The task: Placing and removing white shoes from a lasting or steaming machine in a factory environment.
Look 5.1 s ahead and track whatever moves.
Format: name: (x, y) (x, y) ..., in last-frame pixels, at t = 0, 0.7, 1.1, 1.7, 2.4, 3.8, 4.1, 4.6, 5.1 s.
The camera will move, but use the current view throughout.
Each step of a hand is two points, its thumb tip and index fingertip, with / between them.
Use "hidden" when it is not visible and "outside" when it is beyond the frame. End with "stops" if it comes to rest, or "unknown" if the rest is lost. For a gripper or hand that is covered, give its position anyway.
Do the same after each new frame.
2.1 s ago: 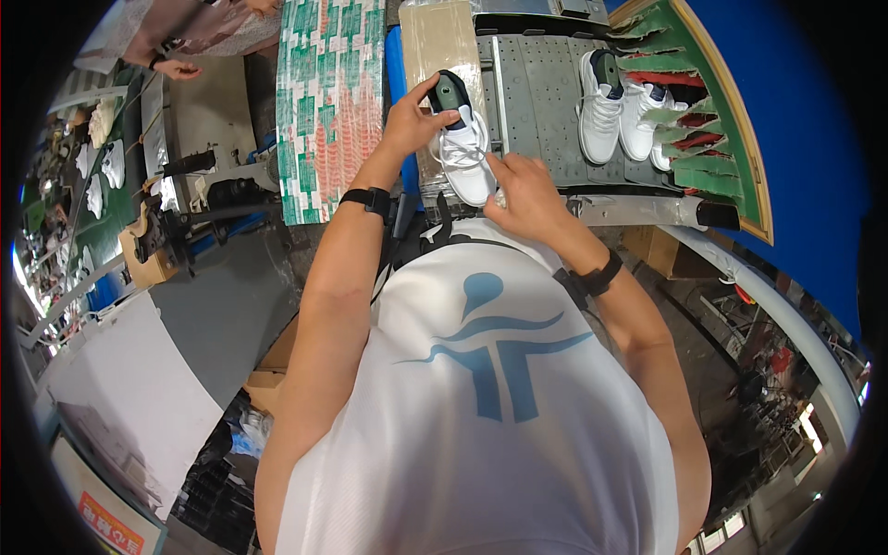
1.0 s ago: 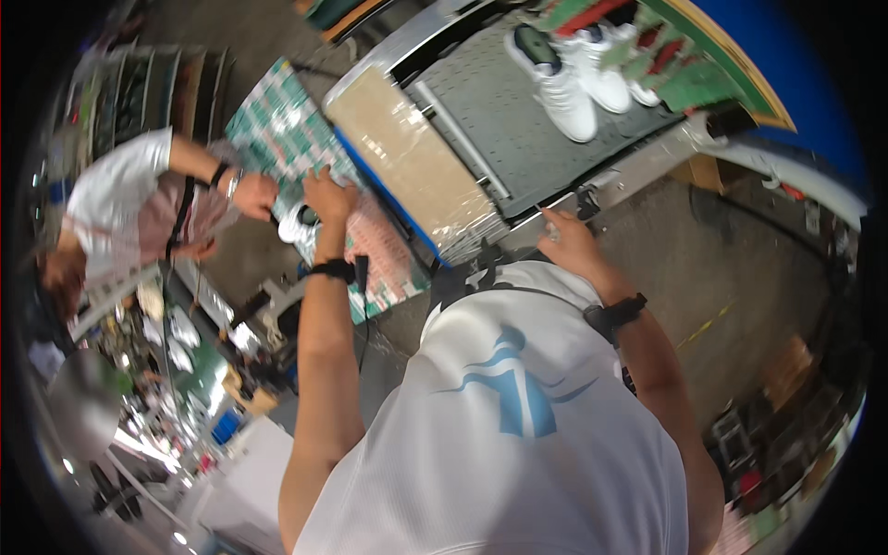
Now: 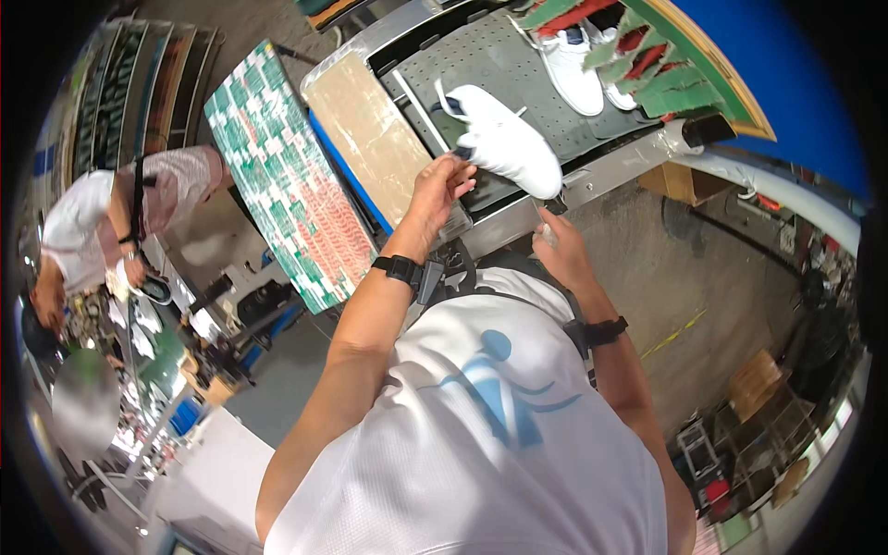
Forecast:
white sneaker on green last: (504, 139) (496, 135) (497, 160) (360, 226) (409, 191) (407, 197) (408, 199) (409, 206) (409, 206)
thin metal lace tool: (545, 229) (572, 242) (581, 223) (523, 184) (472, 200) (401, 213) (440, 252) (480, 246) (450, 214)
left hand: (453, 156)/(460, 156) (508, 122)/(477, 121) (470, 144)/(498, 147) (353, 226)/(344, 210) (432, 196)/(389, 179) (400, 176)/(372, 163) (402, 182)/(369, 157) (406, 180)/(370, 146) (406, 181)/(366, 146)
right hand: (537, 239)/(541, 213) (566, 252)/(575, 228) (579, 229)/(582, 213) (519, 191)/(516, 174) (465, 217)/(461, 183) (403, 234)/(393, 208) (450, 274)/(433, 260) (483, 257)/(460, 213) (450, 227)/(429, 188)

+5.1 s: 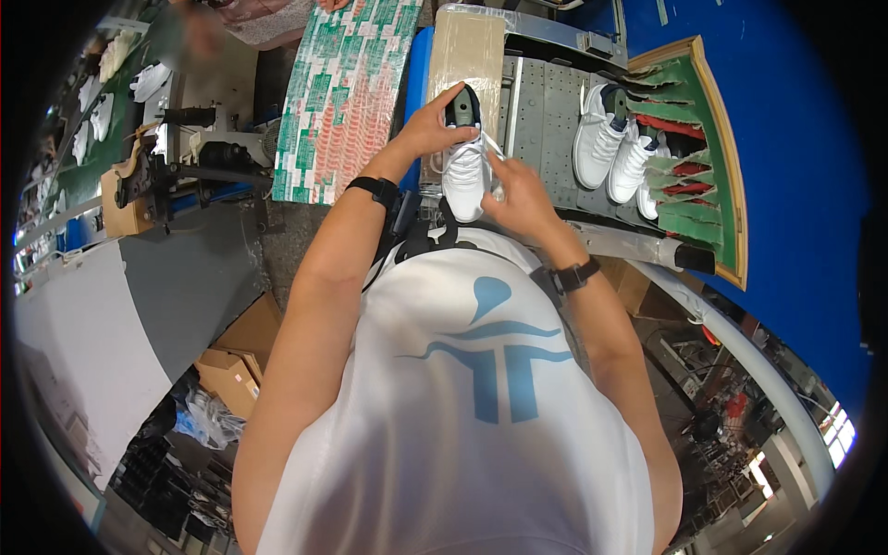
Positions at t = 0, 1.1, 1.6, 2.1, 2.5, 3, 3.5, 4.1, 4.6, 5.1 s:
white sneaker on green last: (465, 155) (469, 159) (465, 159) (466, 161) (467, 158) (472, 159) (470, 158) (415, 128) (404, 71) (404, 71)
thin metal lace tool: (495, 185) (499, 192) (485, 189) (506, 204) (475, 204) (496, 200) (495, 208) (515, 207) (514, 231) (525, 277)
left hand: (476, 136)/(463, 88) (483, 140)/(474, 91) (485, 143)/(475, 93) (484, 139)/(473, 86) (484, 142)/(473, 92) (482, 142)/(473, 96) (471, 140)/(463, 91) (405, 120)/(390, 104) (459, 108)/(456, 69) (607, 138)/(595, 113)
right hand: (489, 194)/(493, 154) (494, 203)/(499, 163) (483, 199)/(482, 158) (498, 219)/(495, 180) (474, 218)/(471, 180) (492, 208)/(493, 173) (492, 217)/(492, 180) (512, 211)/(518, 195) (509, 234)/(520, 219) (519, 275)/(538, 266)

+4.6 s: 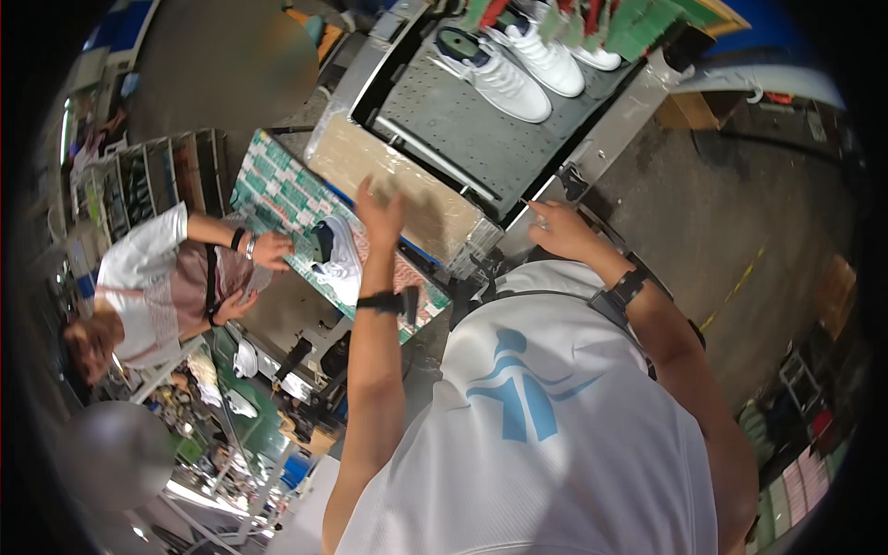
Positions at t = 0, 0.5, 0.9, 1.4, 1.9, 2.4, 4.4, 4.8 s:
white sneaker on green last: (495, 76) (497, 83) (430, 125) (428, 236) (416, 255) (430, 241) stops
thin metal lace tool: (536, 219) (581, 243) (567, 217) (477, 213) (445, 263) (439, 240) (494, 226) (460, 217)
left hand: (401, 192)/(365, 175) (496, 59)/(465, 55) (395, 123)/(408, 114) (388, 236)/(392, 223) (366, 281)/(371, 278) (417, 214)/(377, 189) (410, 210)/(376, 189) (417, 210)/(374, 193)
right hand: (533, 231)/(531, 203) (574, 250)/(583, 220) (560, 228)/(560, 196) (483, 223)/(471, 204) (450, 268)/(410, 252) (448, 261)/(426, 237) (507, 235)/(486, 225) (469, 228)/(436, 204)

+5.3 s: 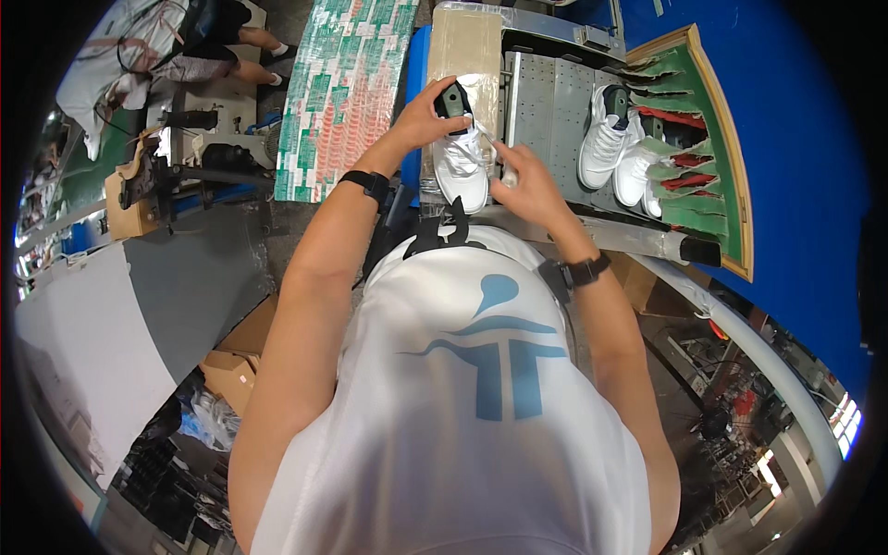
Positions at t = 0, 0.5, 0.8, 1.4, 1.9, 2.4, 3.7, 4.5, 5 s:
white sneaker on green last: (462, 150) (454, 152) (433, 142) (412, 136) (429, 131) (445, 121) (476, 132) (451, 110) (408, 122)
thin metal lace tool: (504, 171) (494, 177) (494, 194) (500, 199) (485, 195) (469, 196) (493, 182) (490, 195) (508, 195)
left hand: (469, 124)/(454, 80) (466, 124)/(452, 80) (468, 124)/(454, 81) (467, 125)/(453, 82) (467, 126)/(454, 85) (465, 126)/(453, 86) (466, 127)/(452, 83) (460, 130)/(452, 86) (390, 132)/(385, 130)
right hand: (496, 184)/(497, 144) (492, 187)/(491, 147) (491, 208)/(489, 166) (495, 216)/(486, 177) (479, 208)/(473, 169) (471, 208)/(458, 174) (490, 192)/(485, 153) (493, 207)/(483, 168) (507, 208)/(508, 184)

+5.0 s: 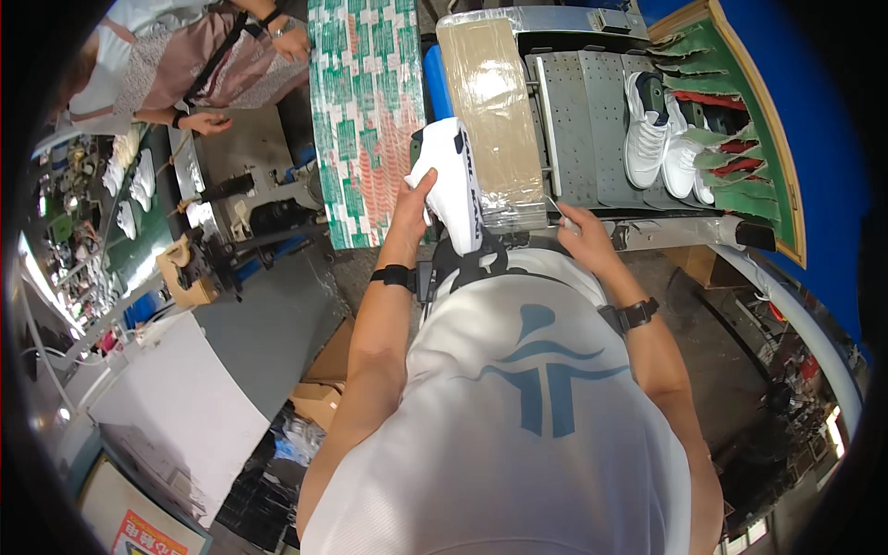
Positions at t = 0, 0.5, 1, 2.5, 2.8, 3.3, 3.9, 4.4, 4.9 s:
white sneaker on green last: (450, 183) (398, 104) (168, 241) stops
white sneaker on green last: (645, 130) (645, 130) (644, 136) (496, 175) (503, 177) (504, 184) stops
thin metal lace tool: (562, 216) (579, 244) (582, 304) (514, 205) (523, 202) (515, 176) (543, 199) (556, 233) (576, 257)
left hand: (432, 170)/(426, 164) (397, 98)/(387, 77) (654, 127)/(614, 97) (505, 206)/(495, 173) (511, 196)/(491, 177) (513, 154)/(513, 102) (518, 156)/(513, 101) stops
right hand: (563, 231)/(561, 204) (573, 255)/(579, 229) (575, 304)/(589, 287) (513, 220)/(506, 186) (517, 207)/(511, 168) (511, 190)/(504, 173) (534, 211)/(532, 168) (548, 249)/(546, 203) (571, 269)/(567, 222)

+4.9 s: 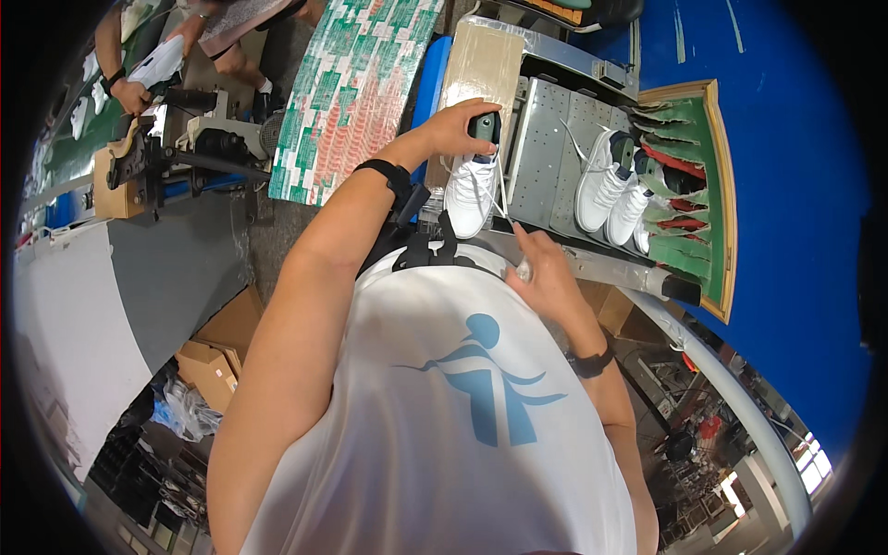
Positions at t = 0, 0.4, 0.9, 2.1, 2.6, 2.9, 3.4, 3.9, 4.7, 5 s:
thin metal lace tool: (519, 258) (499, 203) (500, 223) (473, 202) (478, 192) (489, 225) (498, 213) (495, 224) (485, 207) (469, 208)
left hand: (492, 153)/(501, 110) (490, 149)/(493, 104) (494, 153)/(500, 108) (493, 153)/(497, 108) (501, 151)/(503, 105) (490, 161)/(495, 120) (493, 154)/(496, 104) (487, 155)/(493, 106) (469, 152)/(473, 102) (468, 155)/(463, 102)
right hand: (512, 269)/(519, 224) (489, 211)/(498, 174) (493, 234)/(500, 190) (478, 218)/(474, 189) (479, 211)/(478, 169) (485, 242)/(484, 206) (492, 222)/(502, 183) (490, 232)/(499, 187) (479, 224)/(478, 185) (477, 225)/(476, 186)

